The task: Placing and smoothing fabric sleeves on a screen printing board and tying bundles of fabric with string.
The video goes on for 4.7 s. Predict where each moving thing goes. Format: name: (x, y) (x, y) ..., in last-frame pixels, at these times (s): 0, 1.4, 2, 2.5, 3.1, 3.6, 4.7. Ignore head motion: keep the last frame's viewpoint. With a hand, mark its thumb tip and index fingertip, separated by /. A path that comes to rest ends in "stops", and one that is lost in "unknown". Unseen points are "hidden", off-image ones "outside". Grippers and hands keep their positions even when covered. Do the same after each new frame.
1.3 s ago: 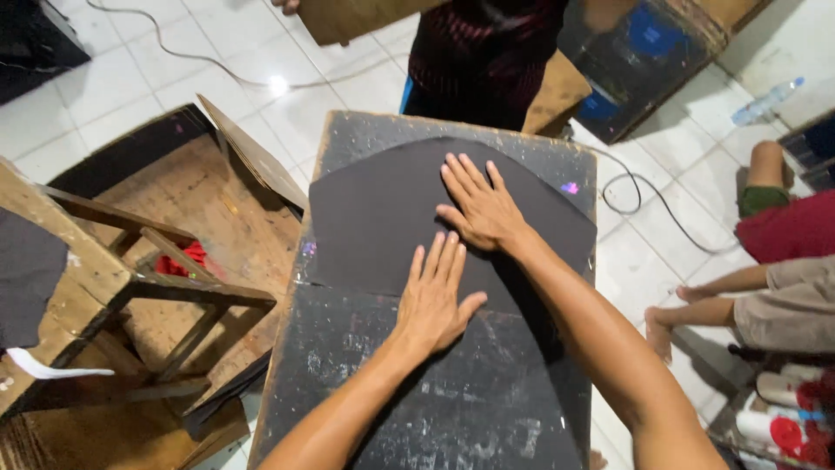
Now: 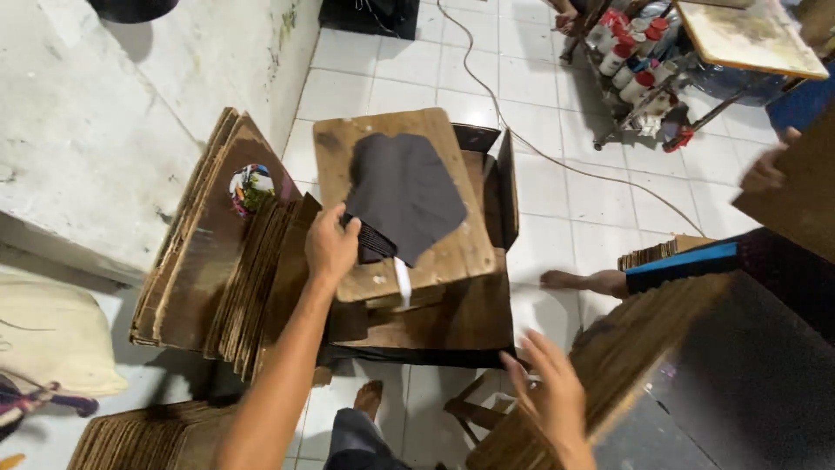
dark grey fabric sleeve: (411, 193) (398, 184) (398, 184) (395, 180) (512, 161) outside (804, 399)
left hand: (355, 219)/(344, 206) (421, 223)/(412, 208) (413, 206)/(409, 195) (386, 188)/(394, 191) (381, 54)/(381, 61) (795, 232)/(788, 235) (717, 346)/(728, 332)
right hand: (508, 361)/(520, 342) (428, 201)/(427, 194) (421, 201)/(429, 192) (415, 188)/(422, 178) (781, 248)/(774, 233) outside outside

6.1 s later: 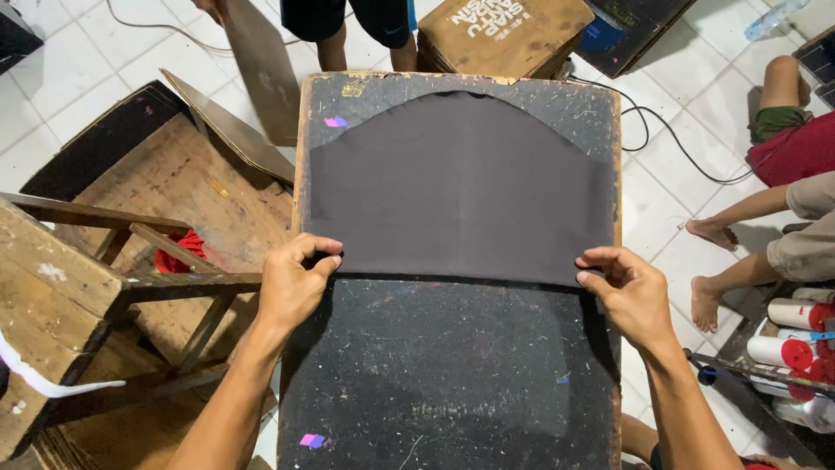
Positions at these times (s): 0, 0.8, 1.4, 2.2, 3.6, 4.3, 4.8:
left hand: (336, 261)/(344, 249) (339, 159)/(323, 166) (317, 171)/(300, 177) (495, 278)/(497, 279) (340, 281)/(361, 262) (321, 274)/(326, 274) (442, 223)/(408, 171)
right hand: (577, 279)/(584, 252) (591, 192)/(615, 190) (608, 182)/(616, 187) (586, 281)/(578, 276) (532, 295)/(531, 282) (404, 273)/(398, 279) (439, 338)/(430, 307)

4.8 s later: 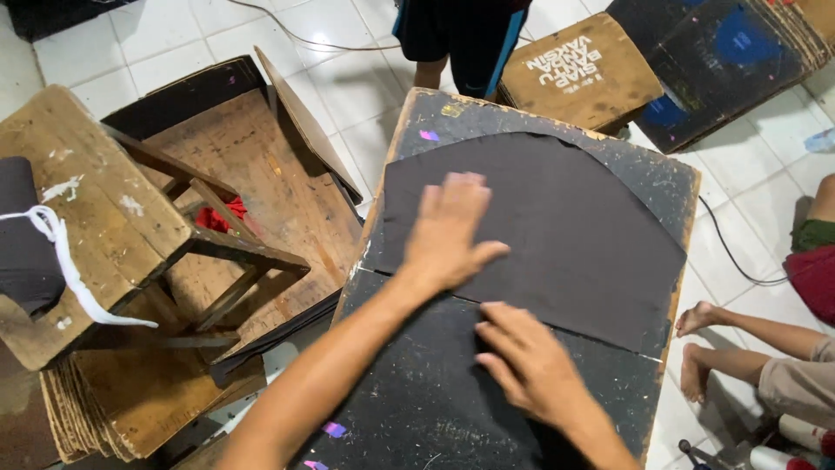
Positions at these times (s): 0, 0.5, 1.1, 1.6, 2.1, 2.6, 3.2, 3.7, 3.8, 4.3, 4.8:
white fabric string: hidden hidden hidden hidden hidden hidden hidden hidden hidden outside (505, 349)
left hand: (505, 251)/(486, 194) (486, 281)/(460, 218) (463, 226)/(432, 164) (462, 209)/(424, 158) (452, 205)/(415, 162) (309, 289)/(285, 250) outside (99, 230)/(72, 192) (119, 258)/(120, 229) outside outside
right hand: (481, 360)/(480, 327) (482, 328)/(485, 277) (654, 293)/(693, 261) (512, 187)/(514, 139) (427, 278)/(437, 220) (441, 335)/(441, 285) outside unknown

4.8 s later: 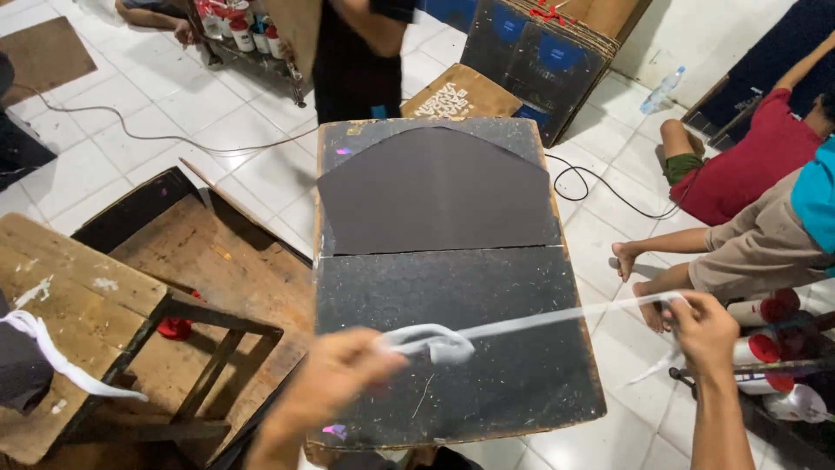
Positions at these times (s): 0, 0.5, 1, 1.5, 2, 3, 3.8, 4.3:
bundle of dark fabric sleeves: (18, 359) (18, 359) (18, 359) (22, 339) outside outside outside (45, 329)
white fabric string: (483, 332) (423, 266) (437, 256) stops
white fabric string: (46, 346) (46, 346) (46, 346) (46, 346) outside outside outside outside
left hand: (392, 362)/(400, 365) (240, 259)/(258, 259) (191, 350)/(187, 344) (39, 333)/outside outside outside outside (15, 333)/outside
right hand: (674, 300)/(673, 296) (585, 260)/(582, 256) (537, 234)/(546, 203) (96, 339)/(87, 314) outside outside outside outside

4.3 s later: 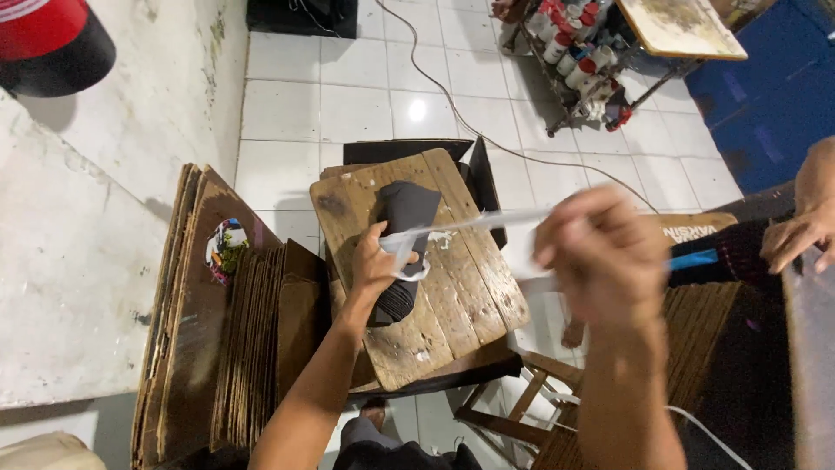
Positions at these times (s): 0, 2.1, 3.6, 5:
bundle of dark fabric sleeves: (402, 248) (513, 331) (425, 278) (420, 233)
left hand: (415, 256)/(389, 224) outside (417, 231)/(387, 224) (415, 291)/(420, 274)

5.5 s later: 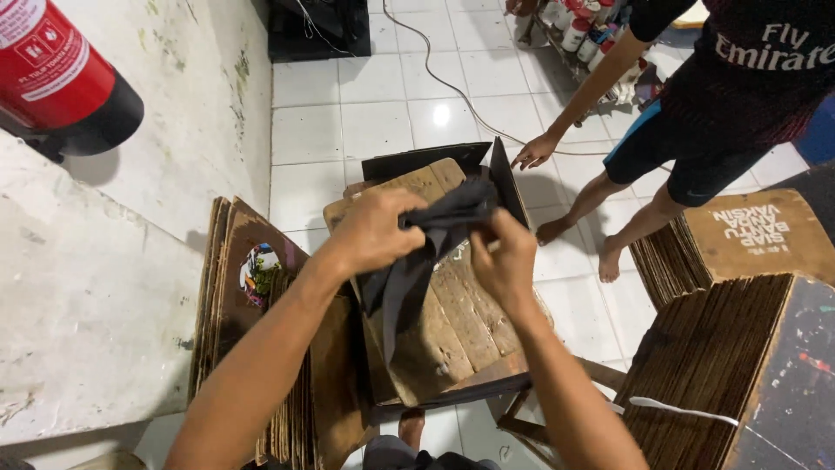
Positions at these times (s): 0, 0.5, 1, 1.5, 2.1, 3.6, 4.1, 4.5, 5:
bundle of dark fabric sleeves: (417, 255) (421, 247) (420, 199) (416, 279) (412, 269) (378, 270) stops
left hand: (420, 244)/(430, 215) (422, 229)/(442, 193) (408, 176)/(434, 144) (444, 360)/(459, 330) (437, 333)/(435, 328) (802, 344)/(816, 345) outside outside (800, 347)/(798, 320)
right hand: (472, 233)/(469, 230) (469, 208)/(461, 199) (483, 153)/(472, 143) (487, 315)/(488, 317) (475, 293)/(475, 295) outside outside outside outside

